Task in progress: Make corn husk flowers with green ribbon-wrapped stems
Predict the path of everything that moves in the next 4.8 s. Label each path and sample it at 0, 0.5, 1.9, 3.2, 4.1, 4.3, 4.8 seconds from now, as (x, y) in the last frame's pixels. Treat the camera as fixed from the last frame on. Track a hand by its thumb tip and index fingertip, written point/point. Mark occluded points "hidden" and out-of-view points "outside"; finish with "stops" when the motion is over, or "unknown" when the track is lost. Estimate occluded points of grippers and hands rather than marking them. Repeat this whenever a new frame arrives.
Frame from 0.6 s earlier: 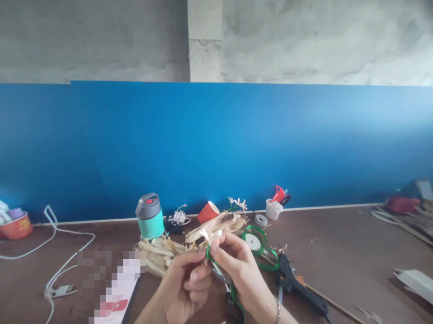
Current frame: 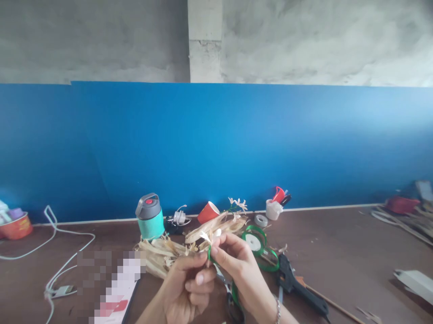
corn husk flower on thin stem: (210, 240) (212, 237) (226, 232) (213, 241) (211, 245) (207, 243) (208, 240)
green ribbon strip: (210, 256) (218, 274) (202, 240) (222, 291) (216, 299) (217, 296) (214, 302)
left hand: (204, 256)/(207, 267) (212, 251)/(216, 263) (216, 249)/(214, 255) (208, 251)/(211, 256) (208, 255)/(208, 266) (204, 251)/(205, 261) (209, 247)/(208, 254)
right hand: (211, 247)/(215, 251) (214, 242)/(217, 248) (222, 234)/(229, 246) (212, 250)/(216, 258) (212, 257)/(216, 267) (206, 254)/(211, 262) (207, 253)/(212, 264)

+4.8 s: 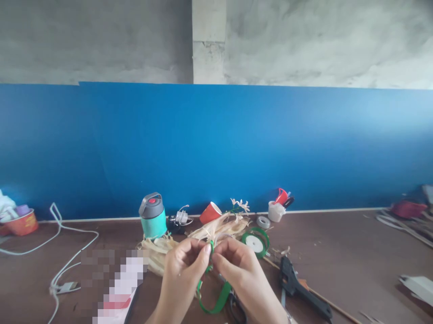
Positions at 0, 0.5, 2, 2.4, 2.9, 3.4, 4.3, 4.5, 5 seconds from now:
green ribbon strip: (218, 302) (219, 302) (216, 302) (208, 285) (207, 285) (219, 305) (220, 306) (209, 289) (221, 305)
left hand: (213, 247)/(211, 254) (213, 246)/(213, 255) (211, 248)/(210, 256) (213, 249)/(211, 258) (214, 248)/(213, 259) (215, 251)/(213, 261) (217, 256)/(212, 263) (216, 256)/(211, 261) (216, 262)/(211, 262)
right hand: (211, 253)/(216, 264) (214, 254)/(215, 263) (210, 256)/(216, 263) (214, 243)/(219, 253) (217, 244)/(220, 253) (214, 246)/(220, 255) (218, 253)/(220, 262) (215, 249)/(217, 255) (218, 255)/(219, 257)

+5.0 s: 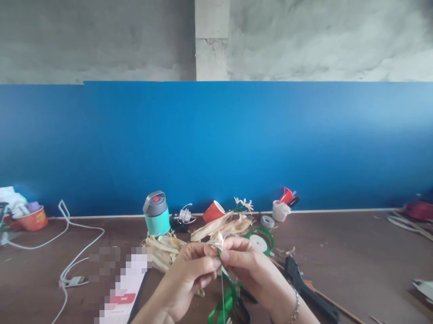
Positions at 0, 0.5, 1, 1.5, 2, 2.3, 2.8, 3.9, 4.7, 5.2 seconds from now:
corn husk flower on thin stem: (219, 244) (220, 248) (219, 246) (210, 238) (211, 234) (210, 234) (207, 236) (206, 236) (204, 235) (208, 234)
green ribbon strip: (225, 304) (222, 298) (217, 303) (214, 291) (219, 290) (216, 288) (206, 284) (220, 289) (214, 285) (222, 284)
left hand: (220, 261)/(214, 262) (222, 264)/(215, 267) (221, 264)/(218, 267) (214, 248)/(210, 255) (215, 248)/(215, 253) (217, 248)/(213, 255) (217, 243)/(216, 252) (218, 246)/(212, 256) (216, 243)/(211, 257) (218, 246)/(214, 252)
right hand: (222, 254)/(223, 256) (223, 261)/(224, 261) (222, 259)/(225, 256) (215, 250)/(217, 262) (217, 254)/(222, 262) (216, 249)/(223, 260) (217, 247)/(222, 262) (221, 249)/(225, 261) (218, 248)/(223, 263) (221, 247)/(228, 259)

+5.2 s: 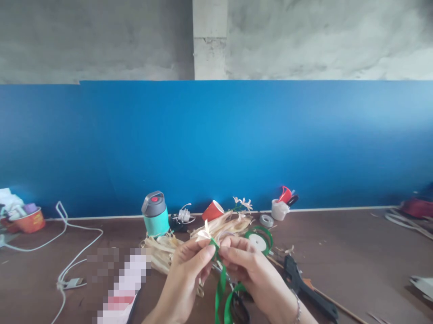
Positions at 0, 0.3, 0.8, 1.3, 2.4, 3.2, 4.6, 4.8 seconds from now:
corn husk flower on thin stem: (207, 234) (203, 235) (201, 237) (207, 235) (207, 232) (204, 232) (197, 247) (197, 238)
green ribbon strip: (221, 284) (220, 287) (214, 285) (211, 284) (209, 283) (208, 282) (222, 297) (206, 287)
left hand: (216, 246)/(213, 252) (214, 244)/(208, 255) (214, 245)/(210, 255) (217, 243)/(216, 256) (217, 243)/(211, 259) (215, 243)/(209, 257) (203, 251)/(205, 264) (211, 246)/(208, 259)
right hand: (220, 247)/(227, 259) (218, 247)/(221, 256) (219, 252)/(218, 261) (217, 249)/(223, 261) (217, 249)/(222, 260) (216, 248)/(218, 257) (224, 250)/(217, 244) (218, 253)/(211, 262)

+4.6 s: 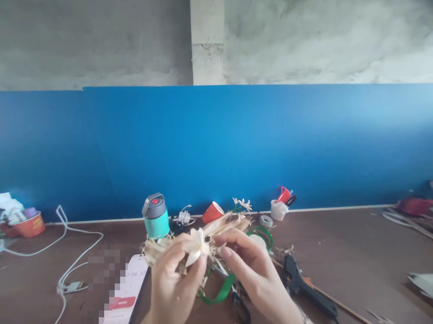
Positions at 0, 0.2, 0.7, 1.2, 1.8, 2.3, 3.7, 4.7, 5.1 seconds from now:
corn husk flower on thin stem: (197, 246) (197, 236) (204, 237) (203, 235) (200, 232) (204, 234) stops
green ribbon strip: (222, 293) (206, 284) (212, 283) (216, 285) (212, 283) (214, 286) (216, 288) (216, 287) (221, 291)
left hand: (203, 250)/(205, 262) (210, 244)/(208, 257) (217, 246)/(211, 257) (213, 243)/(208, 254) (214, 243)/(210, 254) (215, 245)/(211, 256) (214, 243)/(212, 252) (215, 243)/(211, 252) (215, 242)/(211, 257)
right hand: (224, 247)/(217, 242) (217, 250)/(211, 260) (218, 254)/(223, 261) (216, 245)/(222, 255) (214, 246)/(217, 256) (217, 251)/(223, 257) (215, 247)/(215, 257) (217, 247)/(223, 255) (220, 248)/(220, 260)

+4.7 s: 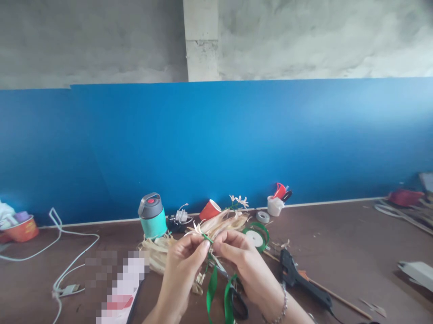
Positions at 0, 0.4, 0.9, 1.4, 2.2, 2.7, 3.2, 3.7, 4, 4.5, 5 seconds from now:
corn husk flower on thin stem: (199, 232) (199, 233) (201, 229) (201, 227) (199, 231) (199, 228) (197, 229) (211, 237) (215, 237) (217, 239) (213, 240)
green ribbon strip: (212, 284) (218, 288) (212, 290) (211, 288) (220, 289) (214, 290) (217, 290) (213, 296) (211, 296) (201, 306) (206, 300)
left hand: (211, 240)/(207, 250) (211, 239)/(207, 254) (211, 240)/(211, 253) (213, 241)/(211, 253) (211, 241)/(209, 254) (210, 240)/(208, 254) (207, 238)/(206, 251) (221, 251)/(214, 268) (219, 253)/(216, 267) (211, 254)/(215, 261) (216, 258)/(213, 264)
right hand: (213, 244)/(219, 252) (216, 246)/(217, 258) (211, 244)/(218, 257) (214, 248)/(219, 255) (216, 247)/(215, 258) (209, 244)/(217, 257) (209, 242)/(215, 255) (211, 245)/(213, 253) (213, 243)/(219, 257) (216, 242)/(224, 260) (213, 248)/(215, 258)

